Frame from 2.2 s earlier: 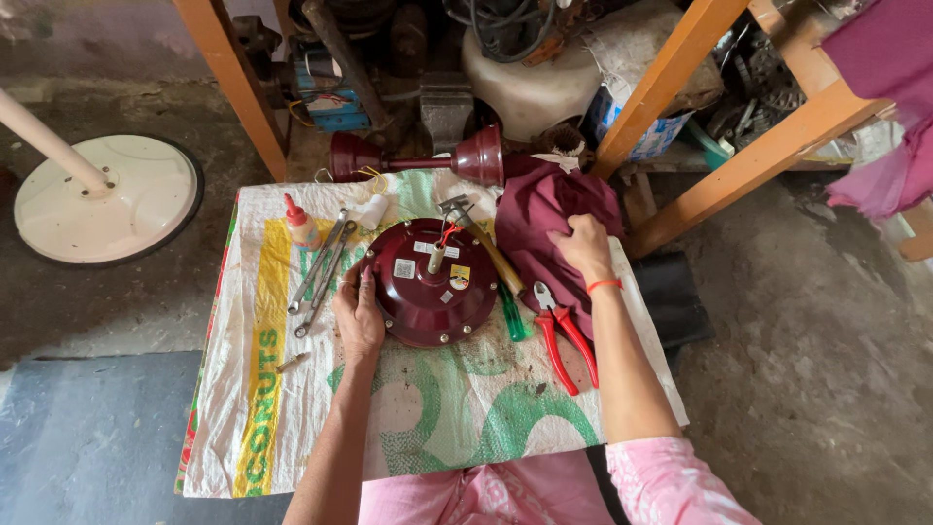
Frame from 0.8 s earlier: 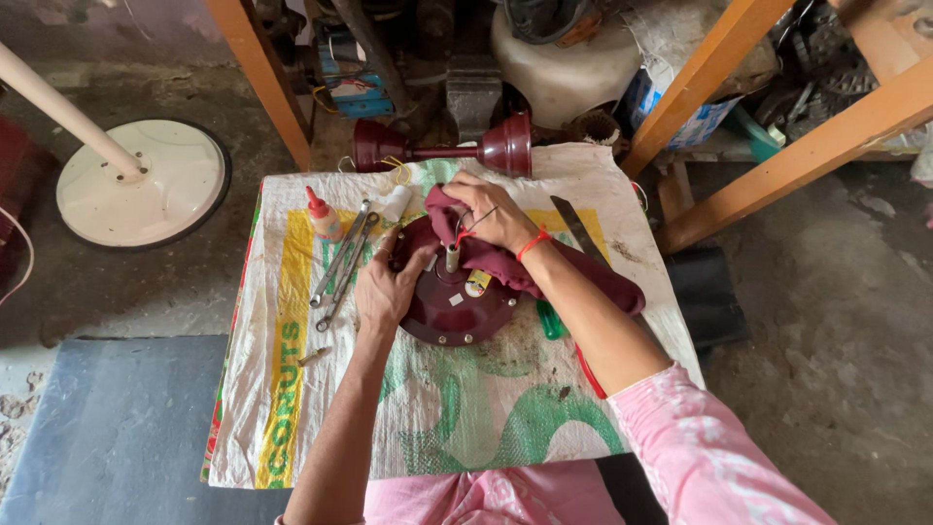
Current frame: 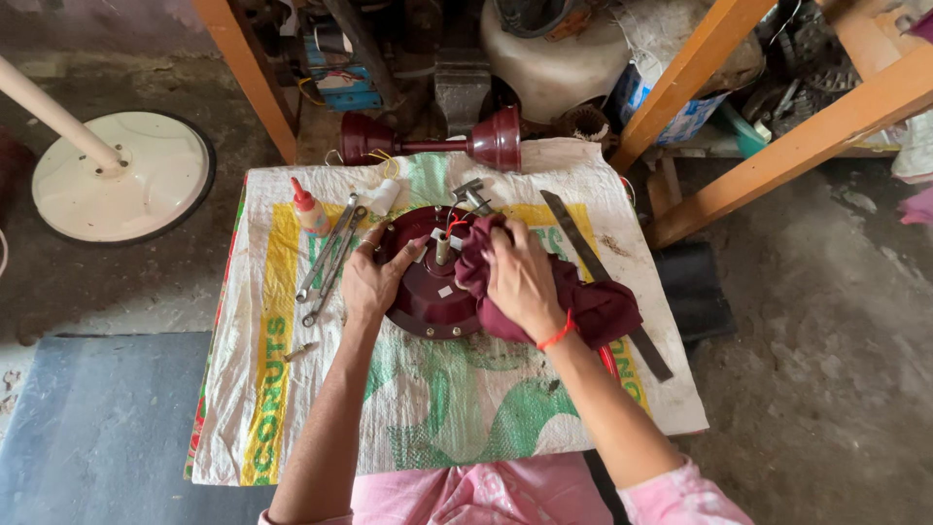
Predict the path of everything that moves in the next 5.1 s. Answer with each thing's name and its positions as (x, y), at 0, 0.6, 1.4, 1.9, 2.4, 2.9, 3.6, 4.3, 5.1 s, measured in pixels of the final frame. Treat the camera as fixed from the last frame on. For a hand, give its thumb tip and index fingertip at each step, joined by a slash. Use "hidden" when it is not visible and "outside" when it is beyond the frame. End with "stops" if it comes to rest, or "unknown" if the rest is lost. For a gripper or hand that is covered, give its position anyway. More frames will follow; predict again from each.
maroon cloth: (542, 292) (549, 304) (532, 299) (521, 286) (556, 310) (552, 327) (518, 279) (526, 300) (537, 335)
left hand: (419, 247)/(380, 226) (416, 250)/(372, 236) (386, 258)/(359, 251) (417, 239)/(399, 218) (411, 232)/(383, 220) (399, 293)/(379, 288) (434, 241)/(407, 213) (438, 248)/(413, 216) (362, 235)/(406, 240)
right hand: (493, 253)/(496, 232) (473, 291)/(492, 263) (500, 243)/(504, 211) (455, 249)/(427, 224) (474, 278)/(472, 243) (442, 309)/(414, 284) (479, 229)/(444, 207) (495, 240)/(473, 215) (412, 321)/(399, 305)

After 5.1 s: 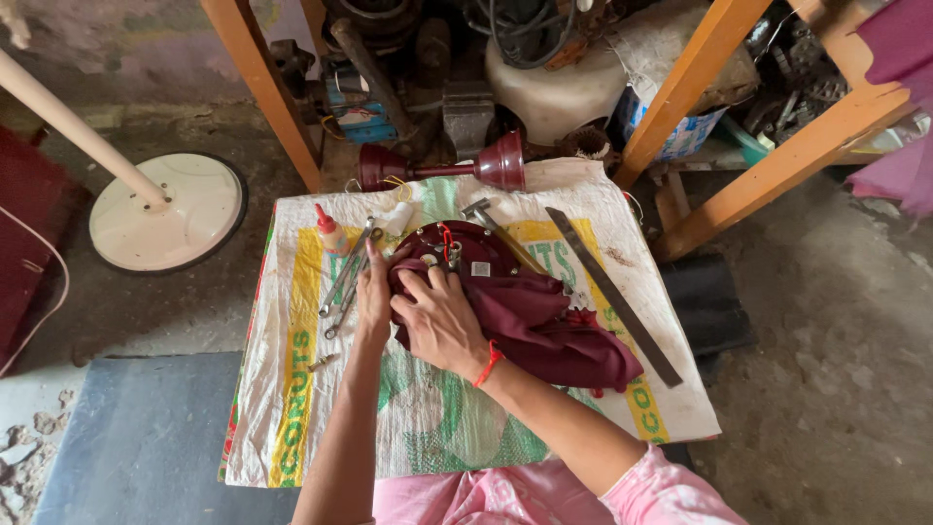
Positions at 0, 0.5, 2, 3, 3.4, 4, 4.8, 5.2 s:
maroon ceiling fan motor: (453, 270) (446, 270) (448, 262) (458, 272) (456, 262) (428, 256) (413, 283) (402, 281)
maroon cloth: (532, 328) (537, 332) (511, 326) (545, 322) (544, 324) (498, 330) (473, 324) (446, 340)
left hand: (366, 241)/(408, 246) (389, 254)/(400, 241) (369, 262)/(375, 249) (460, 225)/(441, 215) (409, 229)/(437, 219) (388, 305)/(406, 287) (397, 271)/(413, 253) (396, 267)/(409, 246)
right hand: (413, 319)/(402, 304) (447, 308)/(430, 292) (384, 290)/(375, 271) (564, 279)/(572, 263) (574, 281)/(579, 257) (375, 359)/(352, 339) (477, 216)/(473, 208) (437, 274)/(462, 242)

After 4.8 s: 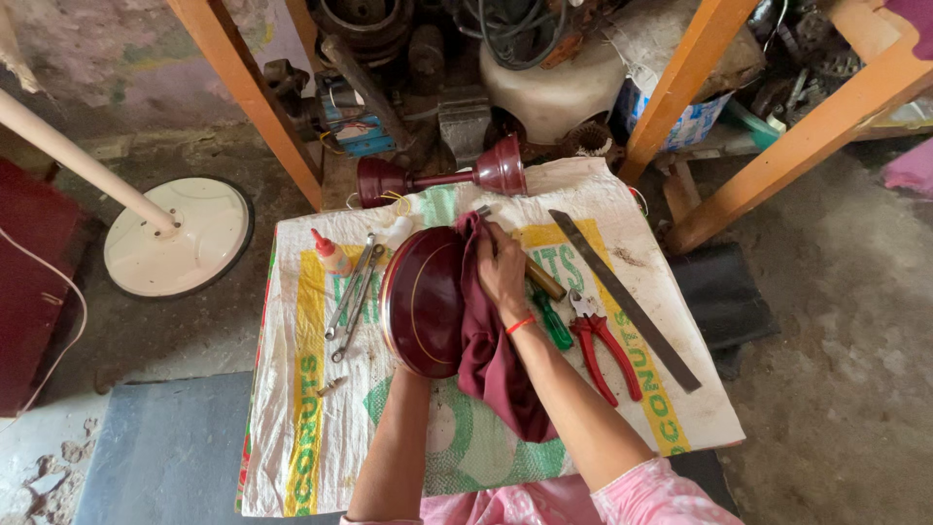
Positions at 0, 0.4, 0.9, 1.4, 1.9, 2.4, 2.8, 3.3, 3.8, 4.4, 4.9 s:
maroon ceiling fan motor: (429, 302) (418, 300) (429, 275) (423, 300) (417, 291) (420, 292) (438, 295) (459, 297) (467, 299) (454, 297) (454, 298)
maroon cloth: (488, 343) (461, 361) (485, 346) (487, 313) (473, 364) (505, 385) (586, 273) (593, 253) stops
left hand: (413, 291)/(428, 272) (411, 288)/(424, 265) (385, 306)/(390, 280) (405, 284)/(421, 262) (403, 288)/(422, 269) (412, 284)/(433, 266) (408, 258)/(430, 244) (459, 263)/(462, 226) (478, 311)/(431, 226) (404, 295)/(399, 275) (407, 293)/(399, 274)
right hand: (487, 234)/(483, 227) (449, 295)/(473, 262) (402, 362)/(381, 324) (435, 222)/(446, 212) (466, 275)/(498, 264) (485, 311)/(487, 316) (577, 200)/(620, 162) (518, 269)/(510, 269) (518, 273)/(530, 269) (457, 283)/(450, 268) (453, 294)/(460, 247)

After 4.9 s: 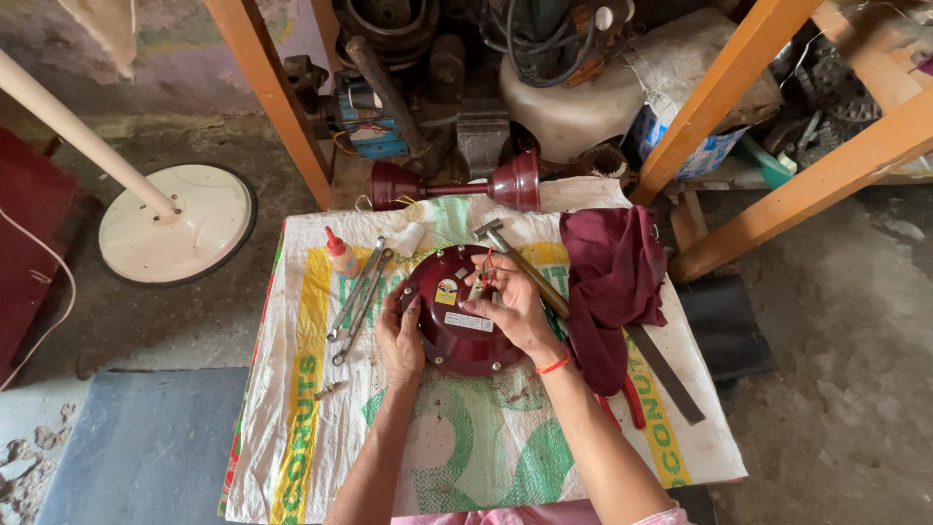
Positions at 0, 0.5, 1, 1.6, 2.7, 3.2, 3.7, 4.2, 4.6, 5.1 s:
maroon ceiling fan motor: (464, 311) (469, 311) (467, 303) (487, 326) stops
white capacitor with yellow wires: (410, 239) (410, 239) (410, 239) (410, 239) (422, 237) (406, 286) (387, 343) stops
left hand: (414, 302)/(407, 281) (418, 301)/(411, 284) (470, 349)/(414, 328) (546, 427)/(468, 383) (425, 252)/(417, 229) (399, 349)/(391, 324) (449, 353)/(422, 318) (462, 301)/(447, 279) (494, 313)/(482, 288) (493, 304)/(482, 291)
right hand: (466, 308)/(475, 260) (473, 303)/(483, 281) (482, 285)/(491, 288) (493, 303)/(498, 294) (488, 307)/(498, 297) (487, 312)/(499, 296) (498, 305)/(505, 290) (498, 296)/(509, 275) (486, 285)/(497, 283) (475, 277)/(494, 272)

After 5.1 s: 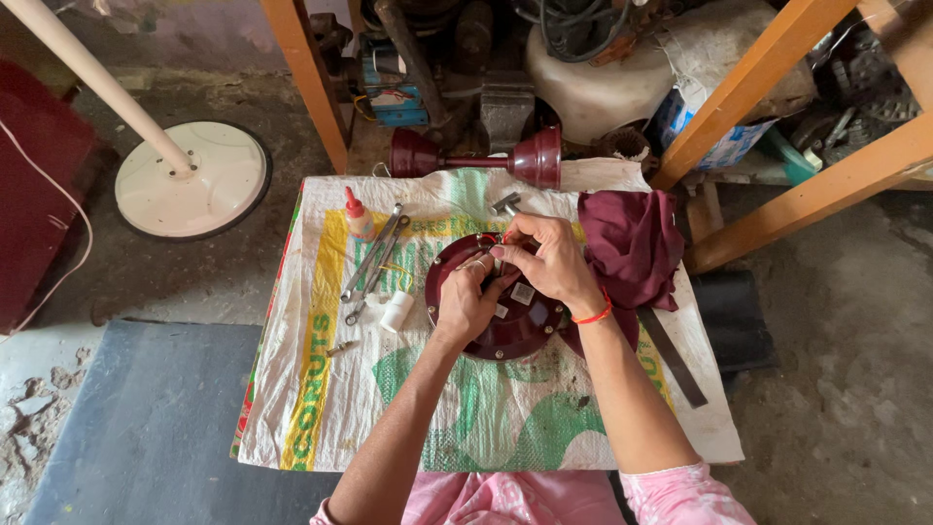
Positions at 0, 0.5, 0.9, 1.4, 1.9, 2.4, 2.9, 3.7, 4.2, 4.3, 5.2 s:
maroon fan downrod with canopies: (475, 163) (475, 163) (475, 161) (466, 168) (451, 173) (458, 177) stops
right hand: (491, 250)/(511, 246) (519, 211)/(527, 218) (550, 178)/(563, 171) (522, 202)/(531, 199) (522, 236)/(509, 226) (574, 223)/(560, 216) (816, 399)/(799, 384) (624, 455)/(627, 450) (594, 454)/(604, 442) (595, 457)/(606, 443) (584, 260)/(571, 252)

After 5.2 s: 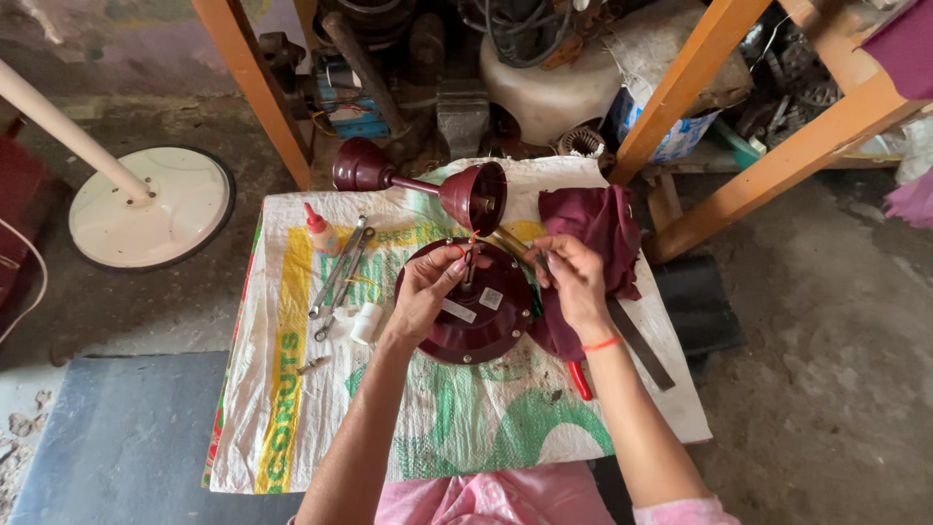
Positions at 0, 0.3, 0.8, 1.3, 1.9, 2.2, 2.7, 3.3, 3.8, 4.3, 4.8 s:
left hand: (464, 266)/(477, 257) (476, 287)/(475, 260) (472, 270)/(472, 257) (464, 272)/(474, 256) (470, 267)/(470, 261) (474, 276)/(466, 272) (480, 269)/(466, 278) (469, 304)/(467, 299) (478, 290)/(471, 277) (465, 295)/(468, 279) (462, 300)/(467, 286)
right hand: (547, 257)/(534, 250) (539, 246)/(526, 243) (533, 251)/(518, 249) stops

